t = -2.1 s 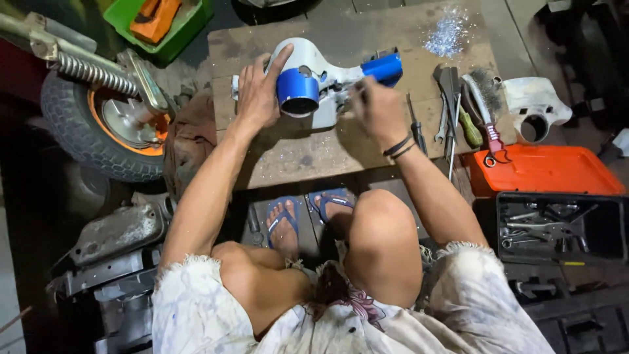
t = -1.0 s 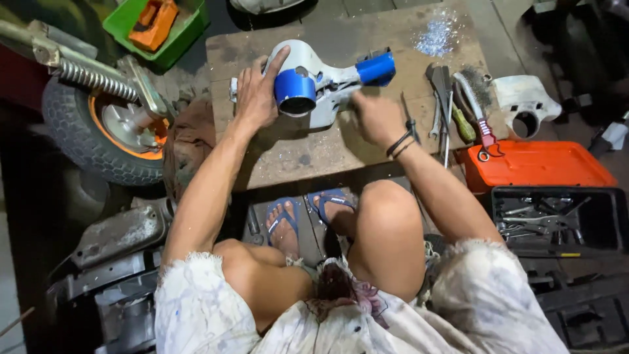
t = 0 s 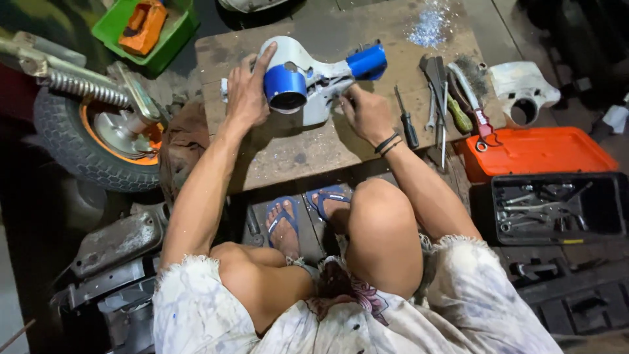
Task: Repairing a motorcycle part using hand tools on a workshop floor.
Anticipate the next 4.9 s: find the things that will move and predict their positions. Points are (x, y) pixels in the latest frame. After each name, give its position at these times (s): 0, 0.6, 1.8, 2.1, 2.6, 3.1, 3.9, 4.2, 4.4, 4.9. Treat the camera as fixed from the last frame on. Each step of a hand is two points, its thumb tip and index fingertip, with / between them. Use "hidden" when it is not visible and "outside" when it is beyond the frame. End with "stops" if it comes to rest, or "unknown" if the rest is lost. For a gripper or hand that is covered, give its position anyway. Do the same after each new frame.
small metal wrench: (337, 92) (340, 83) (321, 93) (321, 86) (330, 90) (325, 91) (323, 95) stops
right hand: (342, 97)/(348, 96) (343, 87)/(354, 91) (319, 93)/(331, 95) (320, 88)/(330, 82) (328, 93)/(344, 97) (322, 103)/(343, 89) (316, 104)/(335, 94) (327, 92)/(337, 106) (329, 88)/(323, 108) (324, 99)/(337, 99)

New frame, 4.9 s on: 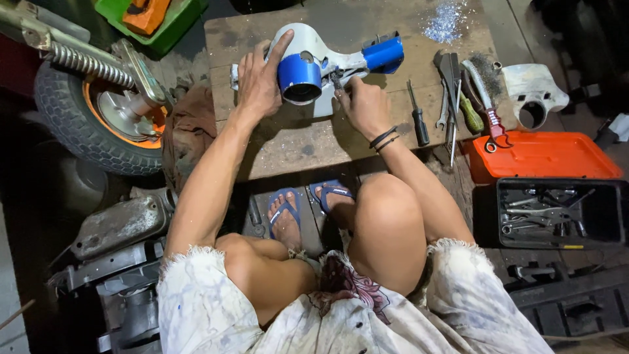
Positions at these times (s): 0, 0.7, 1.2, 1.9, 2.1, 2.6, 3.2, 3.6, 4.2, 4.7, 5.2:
small metal wrench: (338, 88) (341, 89) (358, 84) (358, 82) (356, 84) (359, 85) (360, 85) (364, 88) (364, 94) (379, 105) (379, 105)
black-handled screwdriver: (417, 114) (417, 114) (417, 114) (417, 114) (417, 114) (417, 114) (417, 114) (417, 114) (417, 114) (414, 97) (421, 95)
left hand: (289, 87)/(288, 35) (293, 87)/(288, 35) (291, 86)/(288, 34) (298, 89)/(288, 34) (296, 88)/(288, 34) (292, 87)/(288, 35) (296, 89)/(288, 35) (297, 88)/(288, 36) (289, 86)/(290, 37) (289, 115)/(287, 36) (313, 87)/(288, 37)
right hand: (338, 91)/(352, 92) (341, 87)/(347, 93) (360, 83)/(362, 81) (361, 83)/(363, 94) (358, 85)/(361, 97) (358, 88)/(366, 84) (361, 88)/(365, 87) (363, 91)/(373, 91) (363, 96)/(378, 97) (415, 95)/(427, 93) (446, 62)/(458, 53)

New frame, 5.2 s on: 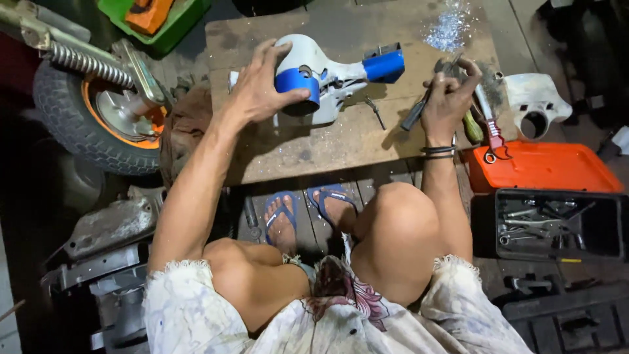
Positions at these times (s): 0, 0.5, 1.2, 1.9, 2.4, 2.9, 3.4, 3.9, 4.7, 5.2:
black-handled screwdriver: (419, 106) (409, 76) (368, 74) (353, 76) (347, 79) (350, 79) (352, 75) (350, 79) (370, 73) (361, 74)
left hand: (309, 95)/(286, 44) (306, 100)/(286, 48) (310, 107)/(286, 50) stops
right hand: (444, 73)/(457, 64) (386, 71)/(378, 72) (348, 75)/(348, 74) (335, 80)/(337, 80) (331, 80)/(335, 81) (334, 80)/(337, 82) (334, 79)/(339, 81) (332, 82)/(336, 83) (351, 71)/(351, 77) (343, 74)/(344, 77)

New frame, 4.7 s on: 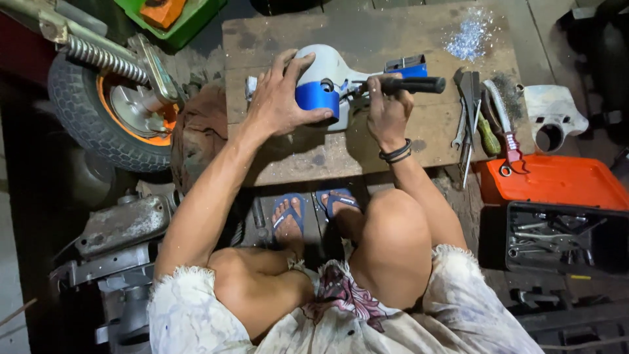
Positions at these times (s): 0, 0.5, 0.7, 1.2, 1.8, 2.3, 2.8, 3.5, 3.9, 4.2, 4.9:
black-handled screwdriver: (397, 85) (387, 85) (385, 84) (381, 86) (381, 91) (378, 88) (375, 85) (379, 83) (389, 88) (385, 89) (388, 84)
right hand: (374, 79)/(373, 85) (365, 82)/(366, 85) (363, 83)/(365, 89) (360, 82)/(361, 86) (355, 89)/(358, 91) (358, 91)/(357, 94) (354, 87)/(354, 85) (353, 87)/(354, 84) (364, 82)/(364, 83) stops

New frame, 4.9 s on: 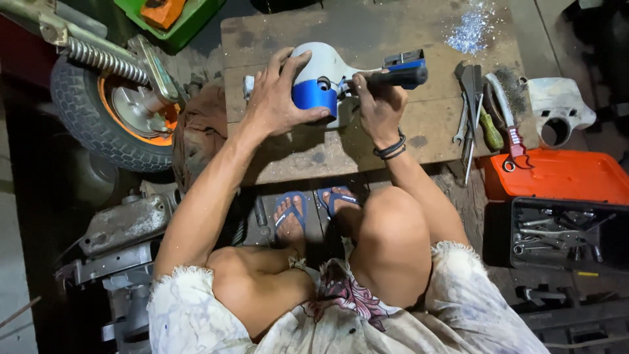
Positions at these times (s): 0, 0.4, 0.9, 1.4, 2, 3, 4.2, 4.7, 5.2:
black-handled screwdriver: (385, 79) (379, 82) (381, 86) (373, 87) (371, 88) (382, 76) (386, 73) (395, 73) (388, 73)
right hand: (359, 76)/(359, 77) (355, 77)/(357, 80) (355, 79)/(359, 82) (349, 85)/(350, 88) (347, 85)/(351, 86) (356, 77)/(359, 93) (359, 74)/(355, 79) (366, 72)/(363, 76) (362, 74)/(360, 76)

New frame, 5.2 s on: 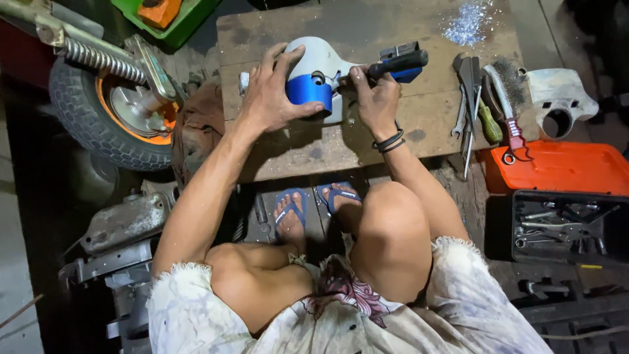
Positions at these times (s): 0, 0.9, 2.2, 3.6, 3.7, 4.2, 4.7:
black-handled screwdriver: (383, 67) (390, 65) (372, 77) (380, 72) (383, 69) (380, 67) (380, 60)
right hand: (357, 68)/(355, 71) (362, 64)/(358, 69) (346, 76)/(350, 83) (354, 74)/(355, 80) (359, 71)/(356, 75) (352, 71)/(355, 74) (351, 63)/(369, 93)

